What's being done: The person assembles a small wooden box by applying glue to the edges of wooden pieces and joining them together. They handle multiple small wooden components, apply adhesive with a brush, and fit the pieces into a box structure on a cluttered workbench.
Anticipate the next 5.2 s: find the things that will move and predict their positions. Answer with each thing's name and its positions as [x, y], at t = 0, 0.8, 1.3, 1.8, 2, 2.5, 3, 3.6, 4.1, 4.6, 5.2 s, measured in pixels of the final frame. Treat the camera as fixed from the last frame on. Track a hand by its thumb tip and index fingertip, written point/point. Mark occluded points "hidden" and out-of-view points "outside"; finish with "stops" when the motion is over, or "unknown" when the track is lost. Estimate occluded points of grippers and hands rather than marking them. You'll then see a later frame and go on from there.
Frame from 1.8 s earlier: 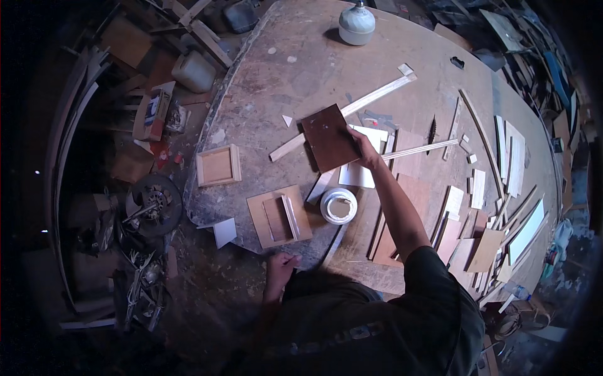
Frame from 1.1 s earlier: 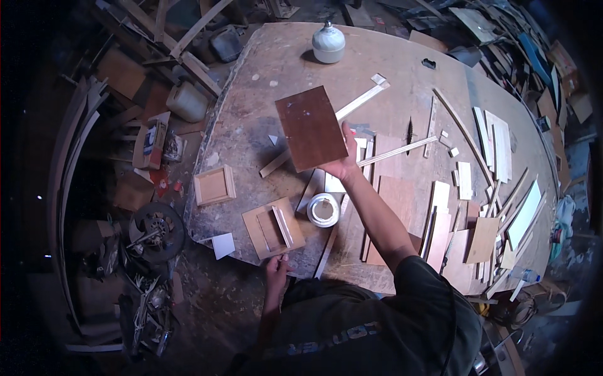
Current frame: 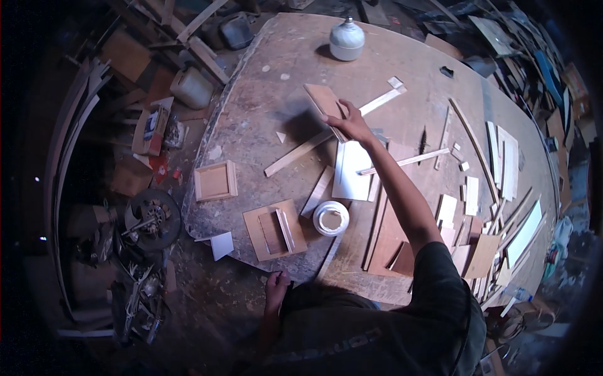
brown rectangular plywood panel: [327, 110] [299, 107] [305, 109] stops
small plywood wall piece: [283, 230] [283, 230] [283, 230] [283, 230] [283, 230] [283, 230] [284, 230] [273, 237] [256, 241] [259, 238] [259, 237]
left hand: [284, 273]/[286, 275] [287, 289]/[287, 289] [287, 288]/[287, 290] [275, 262]/[272, 262] [280, 244]/[275, 239] [291, 249]/[276, 219] [289, 245]/[277, 208] [284, 251]/[277, 216] [275, 248]/[260, 223] [268, 239]/[268, 230] [270, 238]/[271, 233]
right hand: [324, 119]/[340, 99] [294, 129]/[310, 98] [302, 123]/[309, 103] [364, 184]/[369, 172] [364, 220]/[369, 208] [353, 252]/[357, 238] [304, 274]/[302, 263] [293, 270]/[288, 258] [288, 274]/[287, 258] [277, 262]/[279, 241] [270, 258]/[273, 246]

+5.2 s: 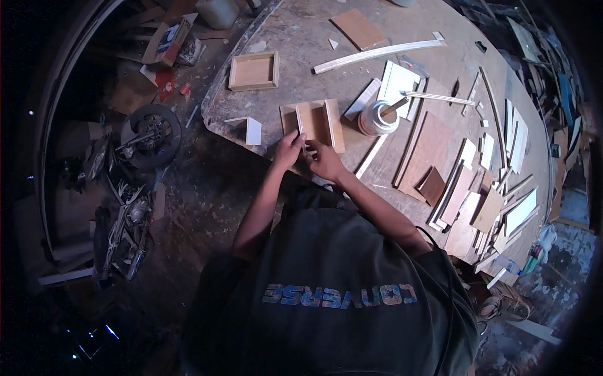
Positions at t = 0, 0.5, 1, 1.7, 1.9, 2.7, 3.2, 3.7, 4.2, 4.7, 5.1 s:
long flat glue spreader: [395, 106] [395, 106] [395, 106] [395, 106] [395, 106] [395, 106] [397, 107] [423, 129] [415, 141] [410, 131] [425, 133]
left hand: [304, 136]/[303, 133] [303, 135]/[301, 135] [304, 135]/[303, 133] [304, 133]/[300, 129] [299, 132]/[293, 126] [300, 134]/[293, 128] [303, 131]/[294, 125] [306, 126]/[288, 117] [307, 126]/[295, 125] [306, 128]/[295, 126] [305, 128]/[295, 131]
right hand: [305, 154]/[308, 144] [330, 130]/[335, 121] [329, 130]/[335, 123] [333, 139]/[340, 126] [337, 147]/[344, 133] [348, 146]/[352, 132] [398, 103]/[403, 97] [446, 132]/[444, 131] [433, 157]/[436, 158] [425, 138]/[427, 142] [449, 150]/[447, 154]

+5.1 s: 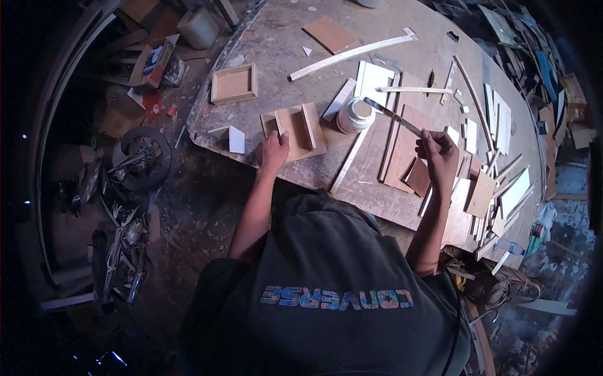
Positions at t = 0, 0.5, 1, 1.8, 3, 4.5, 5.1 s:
long flat glue spreader: [398, 118] [393, 126] [313, 142] [296, 146] [312, 168] [307, 153] [312, 168]
right hand: [425, 132]/[424, 137] [411, 155]/[411, 157] [333, 164]/[334, 156] [311, 172]/[309, 159] [340, 190]/[335, 180] [337, 177]/[331, 164] [338, 185]/[331, 171]

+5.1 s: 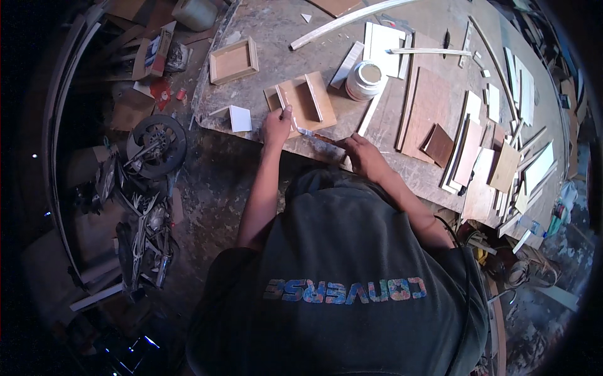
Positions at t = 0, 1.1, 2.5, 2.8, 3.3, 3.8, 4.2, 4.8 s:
white L-shaped wooden roof piece: [237, 118] [237, 118] [226, 108] [267, 112] [298, 122] [301, 121] [314, 111] [305, 119]
long flat glue spreader: [323, 139] [391, 80] [371, 79] [341, 76] [309, 83] [324, 71] [300, 71] [315, 69]
small plywood wall piece: [283, 103] [285, 106] [270, 104] [270, 104] [270, 104] [270, 104] [270, 104] hidden
left hand: [291, 107]/[287, 116] [285, 105]/[282, 114] [185, 114]/[194, 100] [224, 100]/[242, 90] [265, 99]/[284, 95] [269, 99]/[286, 94] [284, 105]/[304, 100] [274, 114]/[301, 101]
right hand: [351, 157]/[343, 142] [420, 115]/[416, 106] [402, 116]/[398, 104] [366, 118]/[359, 117] [313, 119]/[321, 121] [318, 116]/[334, 119] [316, 122]/[320, 113] [339, 109]/[343, 118]

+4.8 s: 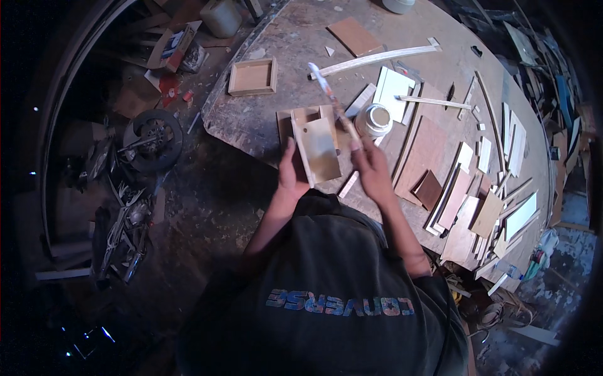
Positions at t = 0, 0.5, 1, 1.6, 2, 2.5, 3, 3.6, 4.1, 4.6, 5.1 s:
white L-shaped wooden roof piece: [315, 148] [301, 147] [303, 147] [308, 144] [311, 140] [309, 139] [313, 138] stops
long flat glue spreader: [336, 104] [412, 128] [398, 114] [399, 118] [406, 135] [408, 143] [380, 142] [374, 141] [391, 124] [380, 131] [364, 167]
left hand: [289, 138]/[314, 131] [274, 134]/[308, 120] [276, 131]/[308, 120] [280, 124]/[319, 113] [280, 122]/[318, 114] [273, 124]/[323, 115] [294, 117]/[324, 115] [297, 116]/[322, 116] [294, 114]/[319, 114] [290, 109]/[316, 111] [290, 105]/[316, 108]
right hand: [351, 145]/[352, 153] [441, 150]/[442, 140] [412, 117]/[418, 108] [412, 117]/[417, 115] [432, 147]/[435, 150] [423, 162]/[421, 166] [412, 167]/[405, 175] [410, 161]/[407, 165] [415, 160]/[411, 161] [411, 158]/[412, 166] [398, 188]/[396, 189]

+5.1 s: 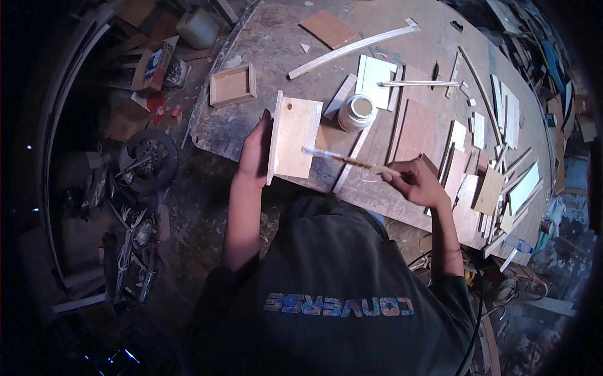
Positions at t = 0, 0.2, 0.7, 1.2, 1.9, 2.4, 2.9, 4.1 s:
long flat glue spreader: [350, 161] [349, 166] [349, 172] [346, 172] [350, 164] [349, 172] [349, 183] [357, 151]
left hand: [264, 111]/[292, 110] [262, 113]/[288, 110] [264, 109]/[290, 105] [266, 107]/[292, 104] [270, 107]/[297, 106] [268, 110]/[295, 108] [270, 112]/[296, 112] [279, 110]/[305, 113]
right hand: [387, 178]/[386, 179] [390, 183]/[389, 183] [388, 188]/[389, 188] [388, 185]/[384, 171] [391, 184]/[389, 169] [390, 181]/[398, 193] [393, 188]/[402, 199] [398, 166]/[396, 170]

